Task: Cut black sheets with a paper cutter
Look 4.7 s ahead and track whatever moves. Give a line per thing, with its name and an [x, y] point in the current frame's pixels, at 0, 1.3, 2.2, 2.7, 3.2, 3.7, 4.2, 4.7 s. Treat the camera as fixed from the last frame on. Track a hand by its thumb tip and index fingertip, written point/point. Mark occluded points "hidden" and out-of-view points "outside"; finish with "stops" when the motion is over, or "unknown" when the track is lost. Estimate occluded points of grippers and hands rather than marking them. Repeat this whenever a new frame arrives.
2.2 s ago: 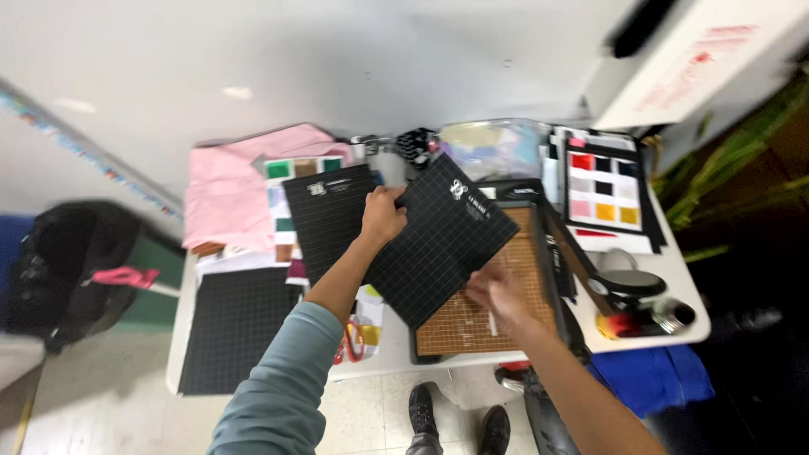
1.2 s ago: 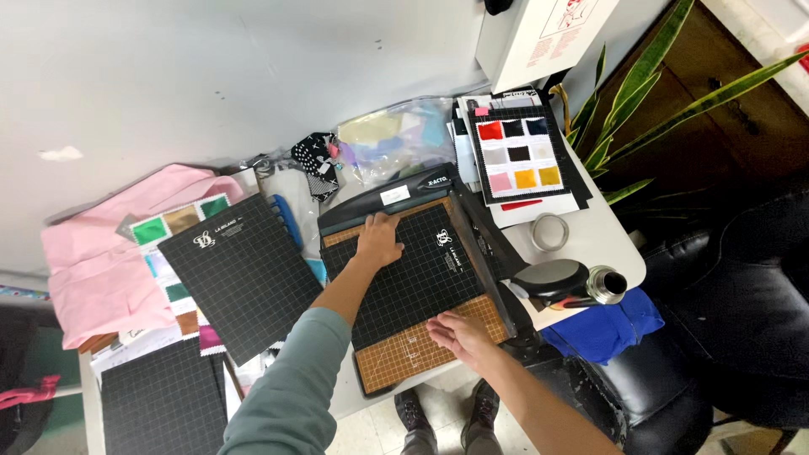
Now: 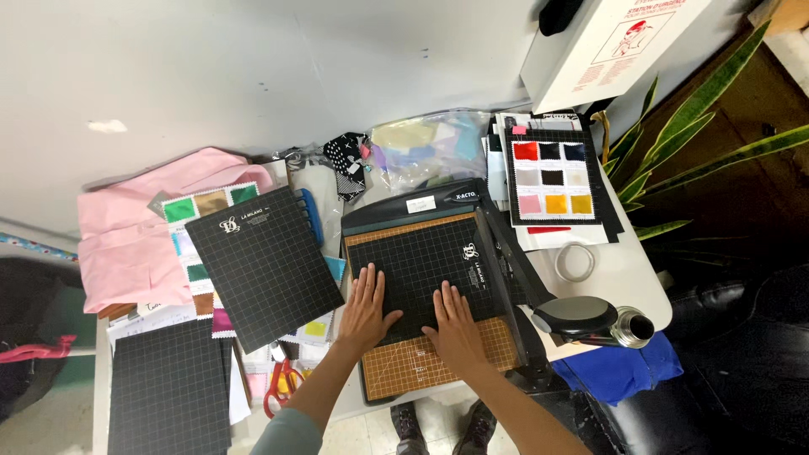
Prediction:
black grid sheet: [417, 278] [444, 273] stops
left hand: [401, 312]/[382, 273] [426, 304]/[404, 265] [429, 299]/[407, 260] stops
right hand: [423, 328]/[437, 291] [439, 316]/[452, 280] [438, 313]/[452, 278] [439, 312]/[452, 276] [440, 312]/[454, 277] stops

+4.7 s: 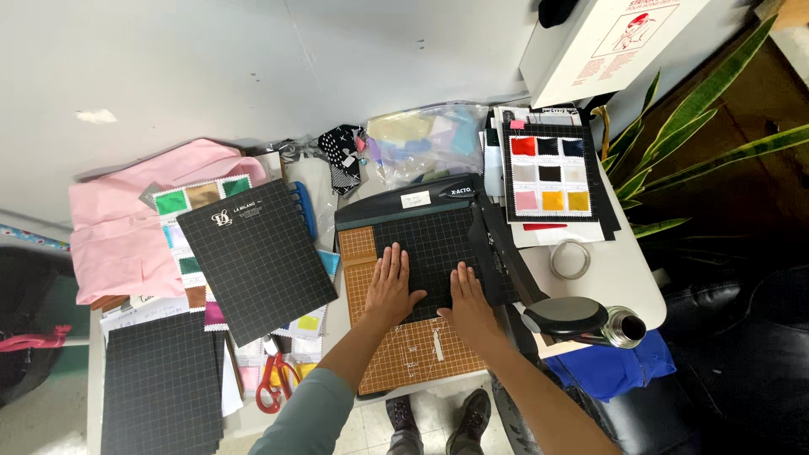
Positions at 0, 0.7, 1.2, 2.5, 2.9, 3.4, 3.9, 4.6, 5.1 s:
paper cutter blade arm with black handle: [542, 303] [542, 303] [542, 303] [531, 292] [527, 296] [520, 300] [528, 294] [533, 280] [534, 281]
right hand: [436, 310]/[453, 272] [438, 309]/[454, 270] [432, 287]/[449, 235] [539, 292]/[549, 318] [537, 295]/[546, 323] [535, 310]/[544, 336] [538, 297]/[548, 317] [550, 270]/[555, 298] [551, 271]/[559, 300]

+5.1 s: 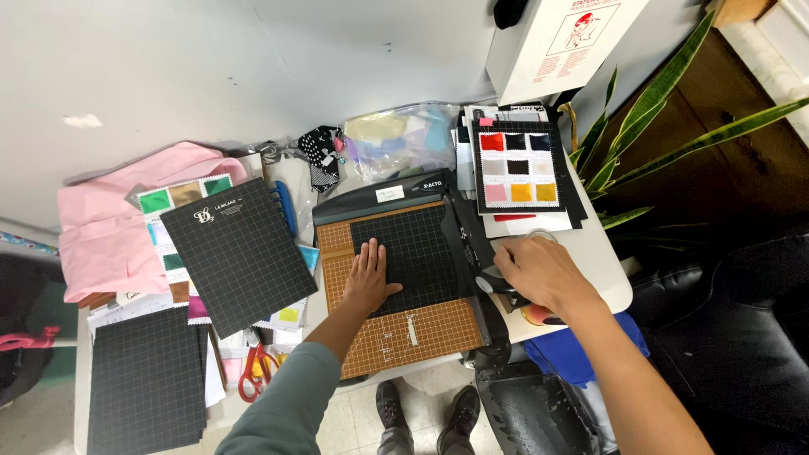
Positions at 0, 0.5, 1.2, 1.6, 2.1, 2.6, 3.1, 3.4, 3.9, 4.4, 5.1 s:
paper cutter blade arm with black handle: [498, 265] [498, 264] [498, 264] [497, 264] [497, 266] [496, 273] [494, 278] [493, 279] [492, 284] stops
right hand: [504, 250]/[513, 277] [504, 250]/[513, 279] [504, 250]/[512, 280] [504, 249]/[513, 278] [503, 253]/[511, 282] [500, 267]/[510, 295] [499, 276]/[511, 305] [499, 276]/[511, 304] [498, 289]/[512, 314] [498, 294]/[511, 320] [498, 297]/[513, 319]

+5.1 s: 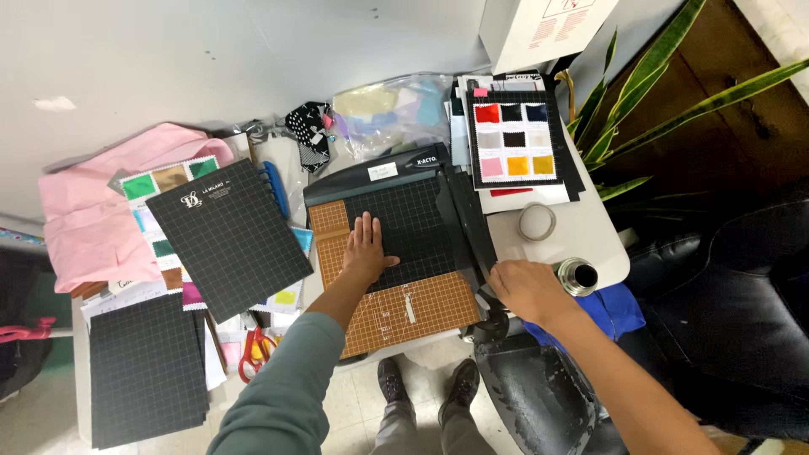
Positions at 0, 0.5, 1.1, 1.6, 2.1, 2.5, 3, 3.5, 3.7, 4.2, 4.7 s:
paper cutter blade arm with black handle: [487, 262] [486, 265] [487, 268] [487, 268] [485, 270] [483, 272] [483, 273] [483, 274] [477, 277] [478, 275] [491, 253]
right hand: [493, 271]/[509, 293] [494, 272]/[509, 297] [495, 270]/[509, 295] [495, 276]/[509, 300] [494, 282]/[506, 303] [491, 289]/[503, 306] [492, 286]/[501, 304] [491, 287]/[499, 303] [487, 304]/[494, 314] [490, 296]/[499, 309] [495, 242]/[510, 267]

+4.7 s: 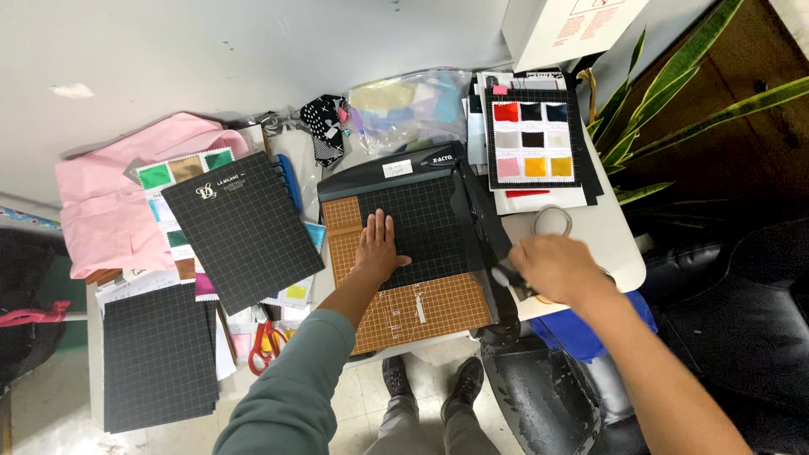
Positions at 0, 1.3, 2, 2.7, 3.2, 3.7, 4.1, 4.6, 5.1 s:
black grid sheet: [417, 231] [395, 243] [383, 251] [381, 262] [317, 245] [176, 310] [149, 350] [178, 344] [167, 346]
paper cutter blade arm with black handle: [508, 255] [497, 259] [370, 251] stops
left hand: [411, 261]/[389, 220] [389, 273]/[361, 233] [328, 235]/[310, 221] [326, 236]/[328, 229] [253, 272]/[255, 261] [116, 373]/[110, 356] [105, 422]/[89, 399] [143, 404]/[128, 389] [144, 405]/[127, 392]
right hand: [514, 246]/[528, 271] [487, 226]/[495, 222] [423, 283]/[440, 271] [403, 287]/[433, 272] [352, 275]/[367, 265] [234, 309]/[242, 291] [204, 335]/[208, 317] [221, 348]/[232, 326] [200, 349]/[217, 318]

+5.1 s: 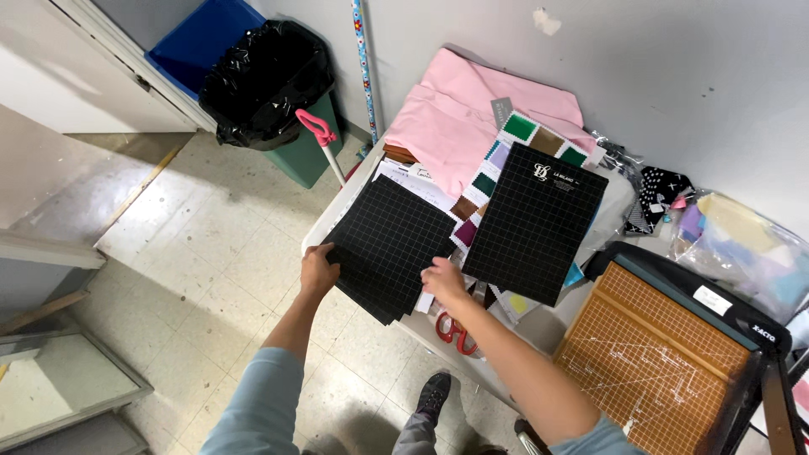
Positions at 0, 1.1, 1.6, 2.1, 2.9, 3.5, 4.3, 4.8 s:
black grid sheet with white logo: [535, 224] [539, 223] [540, 223] [541, 223] [547, 220] [621, 291] [681, 356] [674, 380]
left hand: [338, 267]/[333, 245] [473, 249]/[466, 227] [476, 245]/[470, 227] [472, 250]/[475, 230] [484, 239]/[483, 204] [528, 262]/[555, 225] [593, 338]/[582, 317] [569, 335]/[564, 313]
right hand: [421, 276]/[438, 260] [558, 267]/[573, 263] [556, 268]/[570, 261] [555, 269]/[569, 263] [566, 258]/[574, 255] [668, 310]/[661, 306] [658, 399]/[655, 395] [680, 441]/[678, 432]

